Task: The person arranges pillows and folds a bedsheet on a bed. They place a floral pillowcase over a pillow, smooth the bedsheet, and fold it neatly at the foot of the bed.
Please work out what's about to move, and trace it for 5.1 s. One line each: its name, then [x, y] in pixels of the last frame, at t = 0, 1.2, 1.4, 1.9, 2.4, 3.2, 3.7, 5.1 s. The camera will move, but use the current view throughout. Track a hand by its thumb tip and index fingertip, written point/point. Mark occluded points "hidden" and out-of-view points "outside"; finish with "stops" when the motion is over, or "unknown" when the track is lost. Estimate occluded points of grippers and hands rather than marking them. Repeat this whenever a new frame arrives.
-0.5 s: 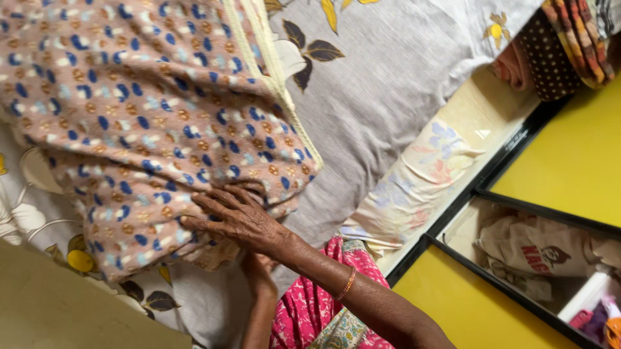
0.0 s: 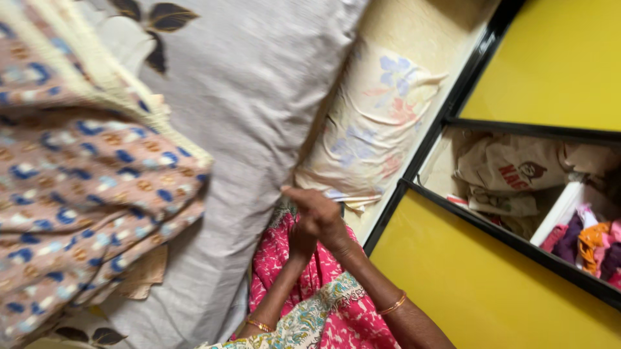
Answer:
cream floral pillow: [369, 131] [358, 152] [368, 144] [416, 178] [405, 49] [56, 91] [37, 19] [37, 19]
left hand: [314, 217]/[315, 214] [333, 133]/[319, 144] [350, 138]/[337, 152] [440, 193]/[419, 209] [292, 264]/[259, 263] [107, 102]/[33, 80] [90, 115]/[41, 92] unknown
right hand: [300, 208]/[290, 193] [397, 160]/[392, 164] [400, 168]/[391, 170] [443, 212]/[427, 204] [425, 122]/[399, 111] [180, 97]/[195, 55] [219, 80]/[233, 45] [278, 18]/outside

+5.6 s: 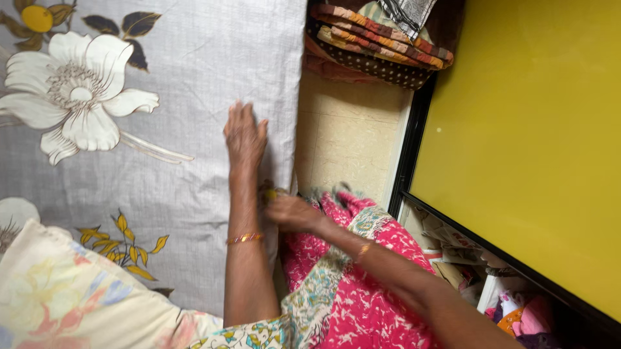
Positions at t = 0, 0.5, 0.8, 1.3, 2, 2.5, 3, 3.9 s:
grey and white striped folded cloth: [408, 14] [408, 14] [408, 14] outside [298, 6] [179, 151] stops
left hand: [264, 123]/[250, 106] [377, 48]/[362, 30] [386, 29]/[371, 23] [389, 13]/[365, 30] [307, 87]/[290, 87] [204, 194]/[180, 213] [208, 158]/[180, 156] [302, 76]/[290, 55]
right hand: [277, 217]/[270, 214] [387, 50]/[397, 39] [380, 32]/[394, 8] [406, 16]/[396, 2] [315, 28]/[311, 13] [231, 170]/[202, 160] [179, 144]/[162, 129] [399, 24]/[396, 19]

